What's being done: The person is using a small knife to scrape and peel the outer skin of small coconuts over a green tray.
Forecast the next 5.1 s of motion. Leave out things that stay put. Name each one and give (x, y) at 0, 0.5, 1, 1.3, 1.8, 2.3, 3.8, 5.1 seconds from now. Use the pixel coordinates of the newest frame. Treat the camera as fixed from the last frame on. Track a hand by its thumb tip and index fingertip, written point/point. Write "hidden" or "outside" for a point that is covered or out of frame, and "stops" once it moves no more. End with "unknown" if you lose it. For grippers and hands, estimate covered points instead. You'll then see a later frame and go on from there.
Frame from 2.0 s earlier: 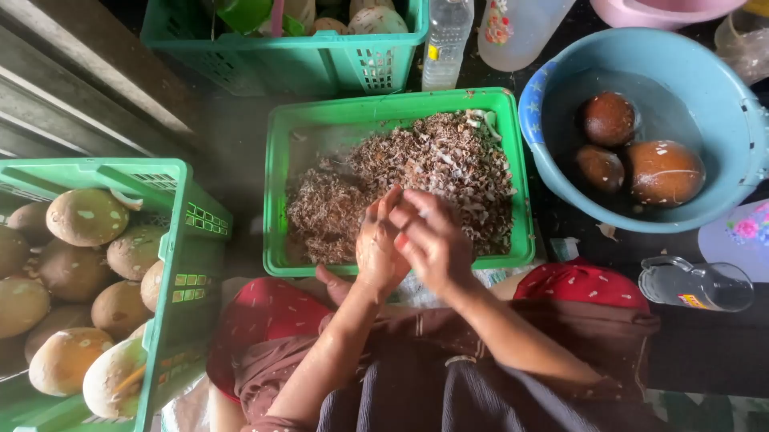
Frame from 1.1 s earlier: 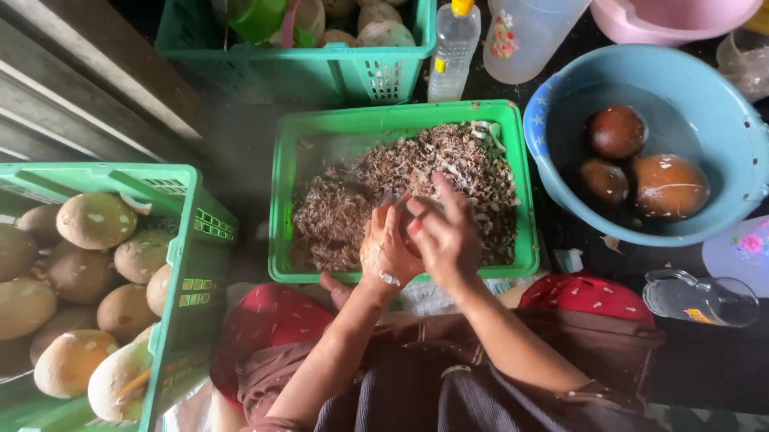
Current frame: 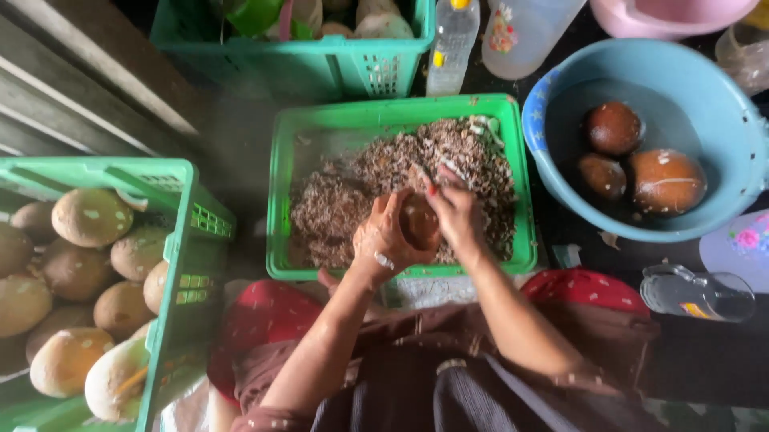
small brown coconut: (417, 222) (402, 218) (401, 226) (404, 222) (419, 221) (413, 227) (407, 220) (414, 215)
small peeling knife: (423, 179) (378, 212) (390, 218) (393, 216) (450, 170) hidden hidden hidden
left hand: (431, 250)/(410, 194) (428, 228)/(418, 191) (432, 250)/(420, 195) (428, 246)/(419, 200) (426, 258)/(417, 182) (437, 257)/(416, 192) (423, 245)/(411, 183) (429, 246)/(414, 182)
right hand: (426, 190)/(422, 190) (394, 226)/(390, 205) (402, 233)/(399, 213) (398, 226)/(394, 205) (442, 182)/(439, 180) (417, 205)/(416, 216) (410, 210)/(406, 202) (419, 208)/(442, 169)

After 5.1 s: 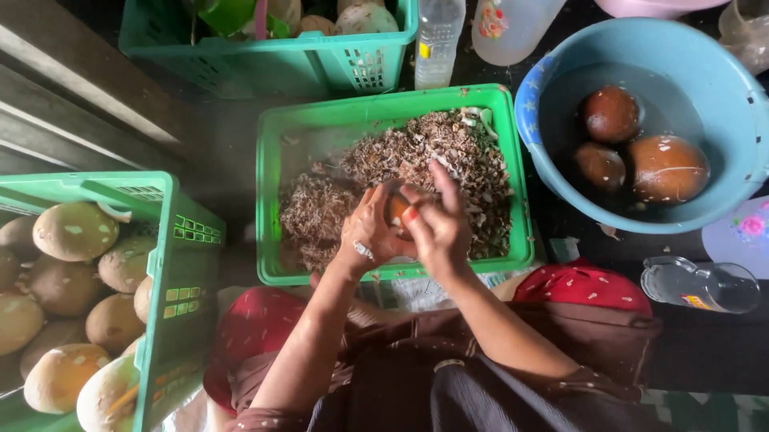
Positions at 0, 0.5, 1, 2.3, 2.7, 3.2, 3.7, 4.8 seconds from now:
small peeling knife: hidden (433, 160) (382, 191) (421, 151) (427, 159) (472, 220) (472, 220) hidden
left hand: (421, 243)/(402, 179) (426, 255)/(406, 185) (423, 248)/(402, 188) (424, 251)/(412, 183) (424, 256)/(410, 183) (426, 204)/(403, 186) (435, 248)/(395, 172) (423, 253)/(391, 186)
right hand: (408, 205)/(429, 164) (431, 175)/(418, 170) (392, 207)/(390, 189) (426, 173)/(414, 171) (428, 175)/(417, 171) (517, 192)/(512, 196) (538, 228)/(543, 194) (467, 221)/(463, 187)

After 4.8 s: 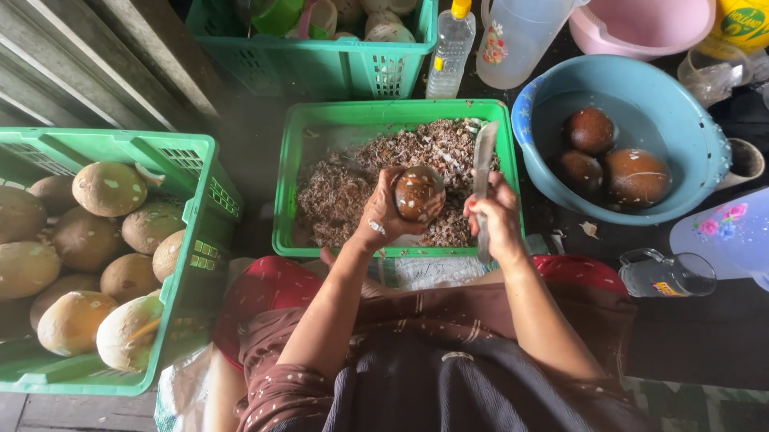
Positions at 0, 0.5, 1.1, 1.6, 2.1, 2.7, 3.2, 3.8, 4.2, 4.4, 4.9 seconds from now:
long broad-bladed knife: (483, 180) (438, 188) (415, 209) (415, 214) (411, 209) (430, 198) (418, 198) (465, 173) (525, 169) hidden hidden
left hand: (431, 232)/(407, 169) (435, 229)/(411, 163) (440, 220)/(415, 160) (430, 218)/(408, 163) (436, 220)/(416, 162) (435, 231)/(414, 166) (434, 231)/(412, 164) (428, 233)/(420, 164) (431, 232)/(415, 162) (429, 232)/(413, 164) (413, 241)/(416, 174)
right hand: (473, 204)/(472, 176) (443, 213)/(440, 191) (420, 213)/(441, 183) (419, 222)/(446, 182) (418, 215)/(443, 186) (430, 200)/(445, 179) (424, 199)/(441, 185) (471, 189)/(478, 188) (527, 188)/(526, 192) (508, 183)/(526, 181) (481, 202)/(475, 175)

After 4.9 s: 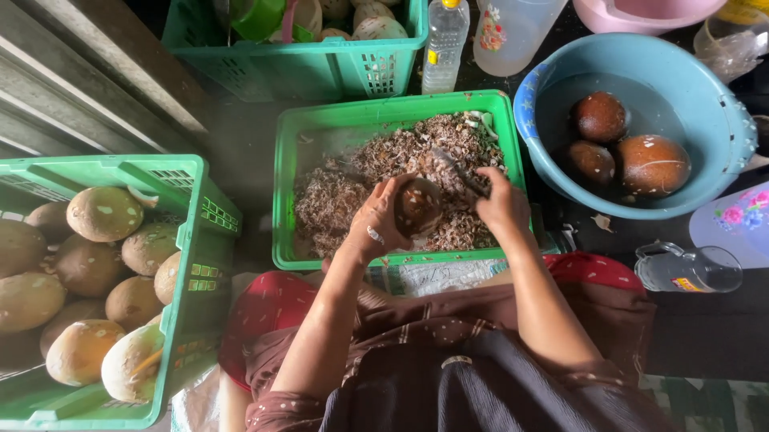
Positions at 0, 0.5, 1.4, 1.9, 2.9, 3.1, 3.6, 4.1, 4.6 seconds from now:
small peeling knife: (461, 175) (433, 164) (431, 183) (399, 192) (421, 209) (444, 163) (399, 209) (440, 153) (436, 160)
left hand: (413, 246)/(412, 177) (442, 235)/(414, 177) (432, 241)/(411, 177) (425, 234)/(409, 188) (438, 238)/(410, 186) (437, 243)/(412, 182) (424, 225)/(410, 181) (430, 240)/(411, 180) (413, 239)/(420, 178)
right hand: (481, 200)/(473, 172) (430, 183)/(435, 177) (436, 189)/(429, 189) (417, 210)/(419, 209) (421, 215)/(421, 216) (442, 178)/(432, 179) (408, 218)/(405, 205) (432, 173)/(425, 171) (430, 172)/(427, 182)

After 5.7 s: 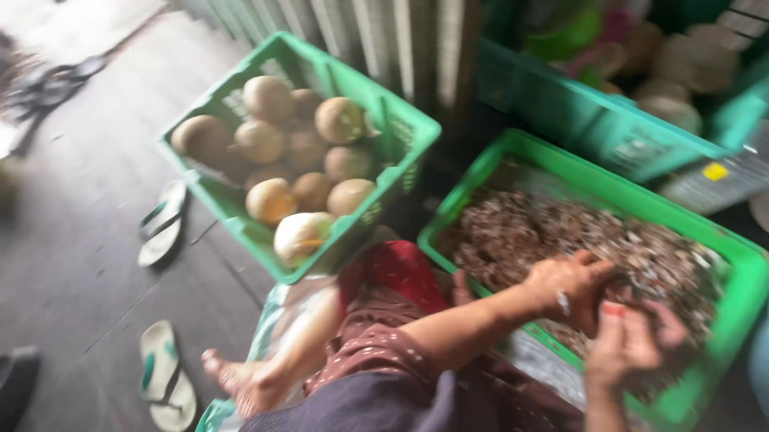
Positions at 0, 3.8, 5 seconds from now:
left hand: (604, 314)/(605, 285) (566, 281)/(572, 285) (608, 319)/(629, 265)
right hand: (621, 308)/(648, 303) (561, 234)/(542, 223) (607, 286)/(608, 276)

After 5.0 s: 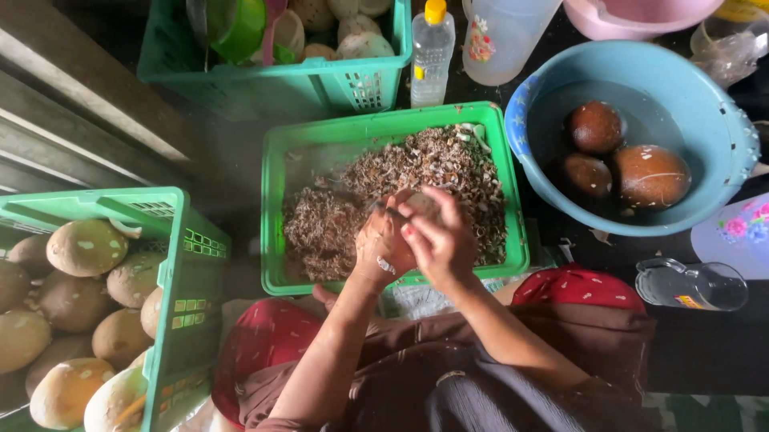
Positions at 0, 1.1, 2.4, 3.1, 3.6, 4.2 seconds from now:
small brown coconut: (416, 214) (425, 223) (422, 228) (407, 224) (409, 223) (413, 227)
small peeling knife: (390, 212) (445, 168) (430, 175) (425, 191) (375, 239) (436, 204)
left hand: (431, 242)/(411, 193) (436, 255)/(417, 190) (430, 255)/(418, 195) (429, 265)/(397, 186) (418, 250)/(401, 194) (428, 262)/(398, 199)
right hand: (407, 222)/(402, 215) (441, 181)/(429, 179) (427, 189)/(422, 187) (424, 202)/(420, 194) (390, 247)/(386, 227) (428, 214)/(421, 214)

